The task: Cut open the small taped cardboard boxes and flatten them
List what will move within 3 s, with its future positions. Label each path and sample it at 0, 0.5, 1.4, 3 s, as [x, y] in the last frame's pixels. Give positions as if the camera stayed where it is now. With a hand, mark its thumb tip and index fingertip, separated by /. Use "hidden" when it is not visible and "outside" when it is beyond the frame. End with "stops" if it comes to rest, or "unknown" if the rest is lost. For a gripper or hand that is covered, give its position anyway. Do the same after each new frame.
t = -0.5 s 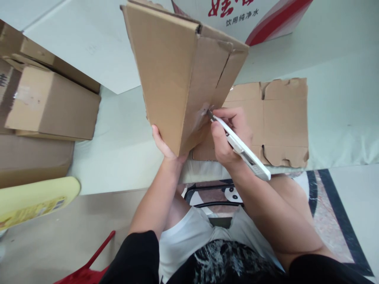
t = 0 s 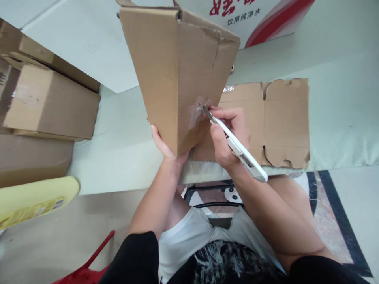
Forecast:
small taped brown cardboard box: [178, 76] [183, 76] [183, 75] [189, 73]
white utility knife: [237, 147] [237, 146] [237, 146] [256, 146]
right hand: [211, 128]/[210, 116] [211, 128]/[211, 115] [209, 129]/[211, 116] [227, 126]/[225, 118]

